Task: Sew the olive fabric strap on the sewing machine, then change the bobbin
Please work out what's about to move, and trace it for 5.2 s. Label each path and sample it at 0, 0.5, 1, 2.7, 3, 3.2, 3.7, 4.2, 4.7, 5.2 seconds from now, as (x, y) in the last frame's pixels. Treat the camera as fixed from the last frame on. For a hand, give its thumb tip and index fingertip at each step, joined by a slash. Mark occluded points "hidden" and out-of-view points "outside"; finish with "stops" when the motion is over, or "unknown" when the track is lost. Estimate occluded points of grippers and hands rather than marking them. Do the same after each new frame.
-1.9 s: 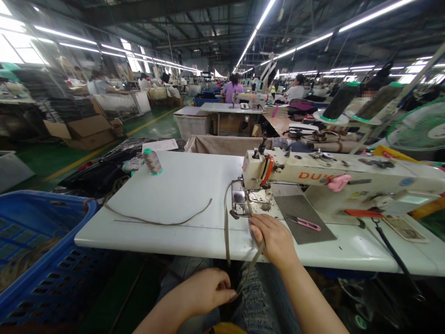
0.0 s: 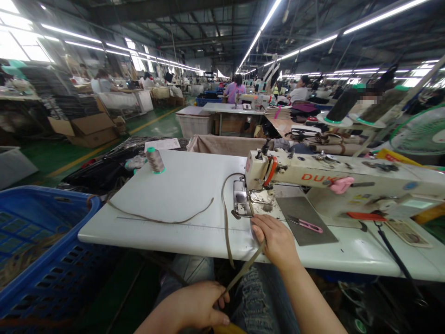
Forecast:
left hand: (226, 328)/(228, 304) (224, 332)/(228, 306) (227, 321)/(228, 303) (244, 307)/(244, 281) (239, 318)/(236, 296) (244, 289)/(247, 274) (237, 285)/(238, 280) (233, 300)/(233, 292) (231, 298)/(232, 298) (218, 296)/(221, 282)

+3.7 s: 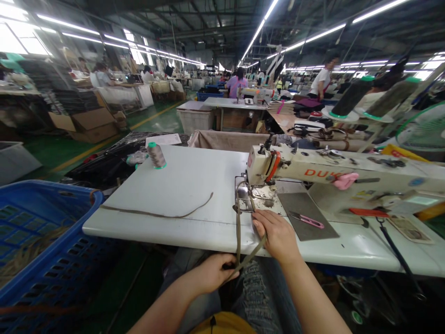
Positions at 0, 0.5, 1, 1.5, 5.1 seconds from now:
left hand: (238, 278)/(238, 272) (233, 292)/(233, 284) (232, 289)/(232, 289) (219, 288)/(222, 275) unknown

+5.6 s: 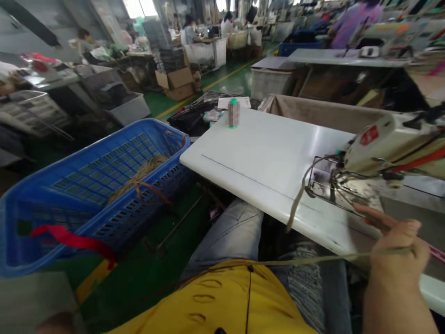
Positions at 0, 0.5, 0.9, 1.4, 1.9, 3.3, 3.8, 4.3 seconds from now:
olive fabric strap: (334, 258) (307, 242) (332, 243) (328, 229) (323, 202) (347, 211) (298, 199) (291, 186)
right hand: (392, 235)/(358, 203) (342, 212)/(336, 207) (342, 211)/(333, 201) (346, 212)/(335, 203) (361, 219)/(338, 214) outside unknown

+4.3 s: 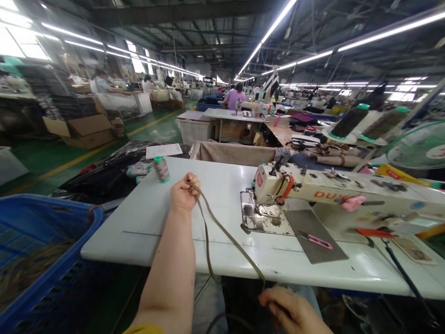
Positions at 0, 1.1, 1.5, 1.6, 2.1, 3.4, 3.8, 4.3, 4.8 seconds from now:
olive fabric strap: (226, 233) (232, 226) (236, 227) (235, 227) (233, 224) (241, 230) (250, 231) (242, 248) (240, 255)
left hand: (188, 188)/(187, 180) (218, 200)/(217, 198) (216, 197)/(213, 193) (214, 195)/(211, 192) (213, 190)/(206, 188) (220, 197)/(219, 190) (216, 194)/(216, 187) (224, 206)/(225, 198) (216, 227)/(217, 217)

